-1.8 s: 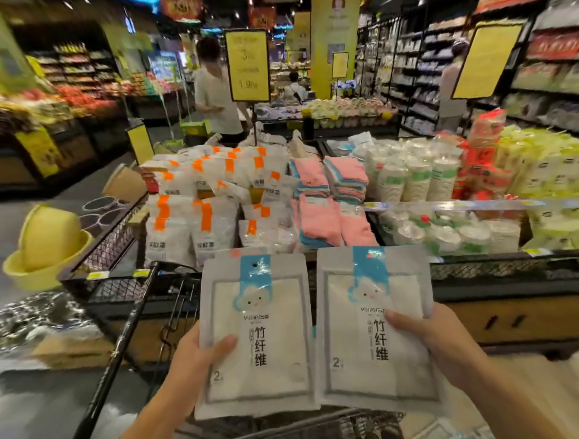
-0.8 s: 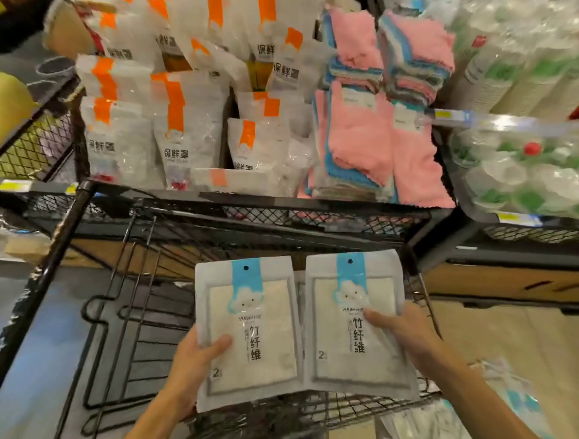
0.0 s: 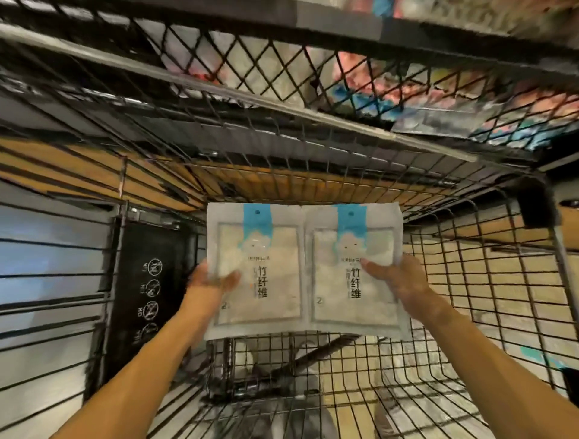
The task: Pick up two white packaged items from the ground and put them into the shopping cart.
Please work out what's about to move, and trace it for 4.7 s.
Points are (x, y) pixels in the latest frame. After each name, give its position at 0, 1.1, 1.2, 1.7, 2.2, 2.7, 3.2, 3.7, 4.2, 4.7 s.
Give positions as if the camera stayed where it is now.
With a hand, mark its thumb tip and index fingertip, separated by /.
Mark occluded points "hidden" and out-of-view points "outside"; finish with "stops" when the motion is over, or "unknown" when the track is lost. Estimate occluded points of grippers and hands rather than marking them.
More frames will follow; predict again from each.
white cloth packet with blue tab: (257, 270) outside outside outside hidden hidden hidden hidden hidden hidden
white cloth packet with blue tab: (355, 270) (420, 321) (420, 321) (420, 321) (420, 321) hidden hidden hidden hidden hidden
left hand: (241, 276)/(233, 266) (320, 130)/(274, 59) outside unknown
right hand: (363, 267)/(364, 260) (575, 182)/outside outside unknown

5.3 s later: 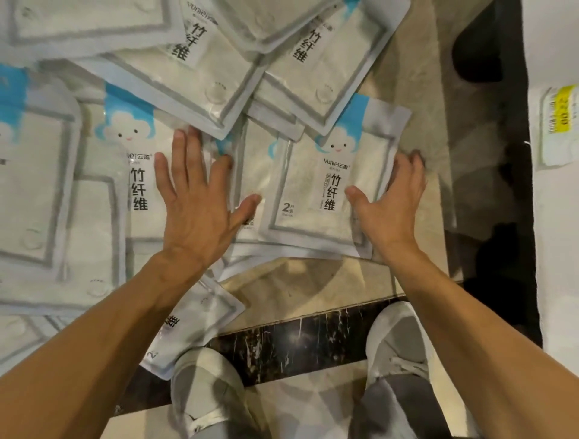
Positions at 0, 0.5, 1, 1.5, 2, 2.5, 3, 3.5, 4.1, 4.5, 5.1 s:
white cloth packet with blue tab: (255, 181) (251, 216) hidden hidden hidden hidden hidden hidden hidden hidden hidden
white cloth packet with blue tab: (332, 179) (363, 201) hidden hidden hidden hidden hidden hidden hidden hidden hidden
left hand: (255, 193)/(222, 167) (224, 226)/(213, 223) unknown
right hand: (347, 188)/(392, 158) (385, 206)/(395, 178) unknown

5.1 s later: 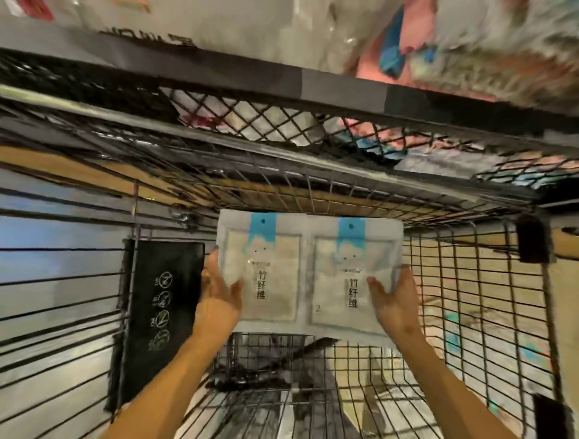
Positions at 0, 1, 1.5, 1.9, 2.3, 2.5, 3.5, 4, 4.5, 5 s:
white cloth packet with blue tab: (261, 273) (278, 348) (278, 348) (278, 348) (278, 348) hidden hidden hidden hidden hidden
white cloth packet with blue tab: (354, 279) (363, 320) stops
left hand: (240, 279)/(217, 256) (260, 287)/(208, 224) unknown
right hand: (368, 282)/(383, 270) (493, 286)/(529, 215) unknown

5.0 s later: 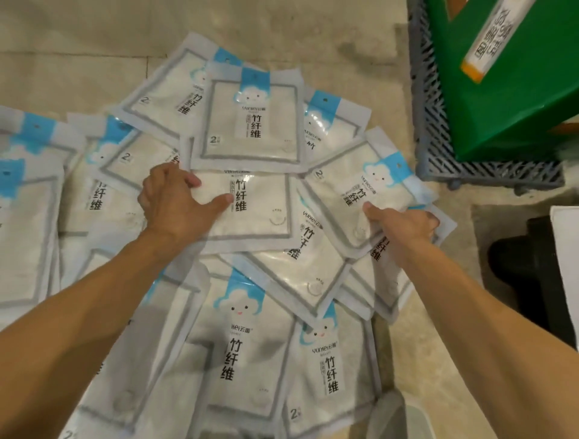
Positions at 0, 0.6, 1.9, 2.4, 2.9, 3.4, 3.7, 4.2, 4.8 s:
white cloth packet with blue tab: (242, 201) (158, 258) hidden hidden hidden hidden hidden hidden hidden
white cloth packet with blue tab: (362, 192) (401, 235) hidden hidden hidden hidden hidden hidden hidden
left hand: (230, 195)/(196, 181) (161, 261)/(151, 232) unknown
right hand: (367, 201)/(411, 216) (405, 254)/(408, 232) unknown

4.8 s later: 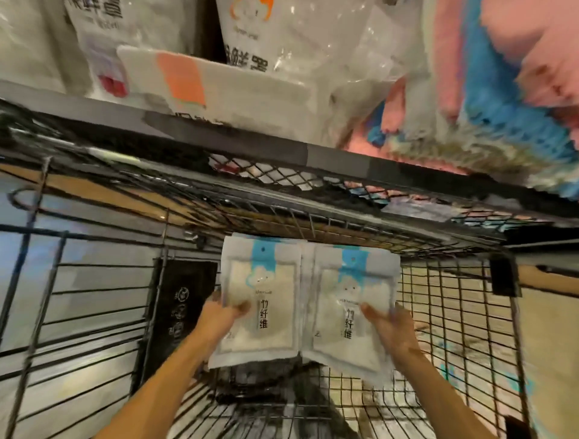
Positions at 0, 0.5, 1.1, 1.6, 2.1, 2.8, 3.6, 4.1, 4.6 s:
white cloth packet with blue tab: (260, 303) (265, 293) (267, 323) (267, 323) (267, 323) (267, 323) hidden hidden hidden
white cloth packet with blue tab: (351, 312) (346, 300) stops
left hand: (249, 308)/(241, 295) (247, 292)/(237, 272) (265, 289)/(245, 256) (300, 349)/(247, 246) unknown
right hand: (361, 308)/(365, 306) (350, 296)/(381, 290) (393, 289)/(418, 258) (561, 364)/outside unknown

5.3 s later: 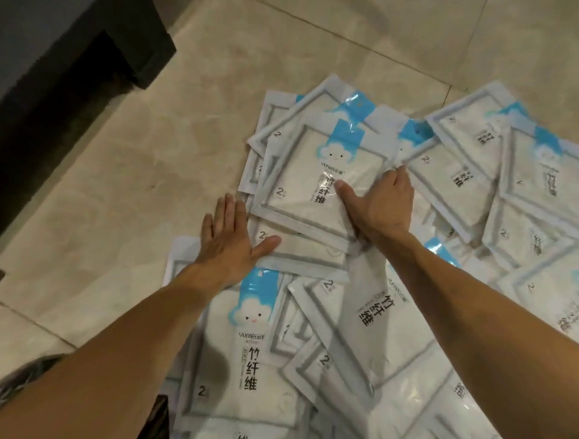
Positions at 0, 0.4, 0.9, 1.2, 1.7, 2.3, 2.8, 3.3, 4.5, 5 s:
white cloth packet with blue tab: (294, 244) (285, 199) (259, 156) hidden hidden hidden hidden hidden hidden hidden
white cloth packet with blue tab: (321, 181) (375, 174) (462, 182) hidden hidden hidden hidden hidden hidden hidden
left hand: (279, 236)/(239, 197) (264, 222)/(243, 202) (219, 216)/(210, 179) unknown
right hand: (338, 180)/(391, 173) (387, 182)/(410, 173) (474, 190)/(476, 165) unknown

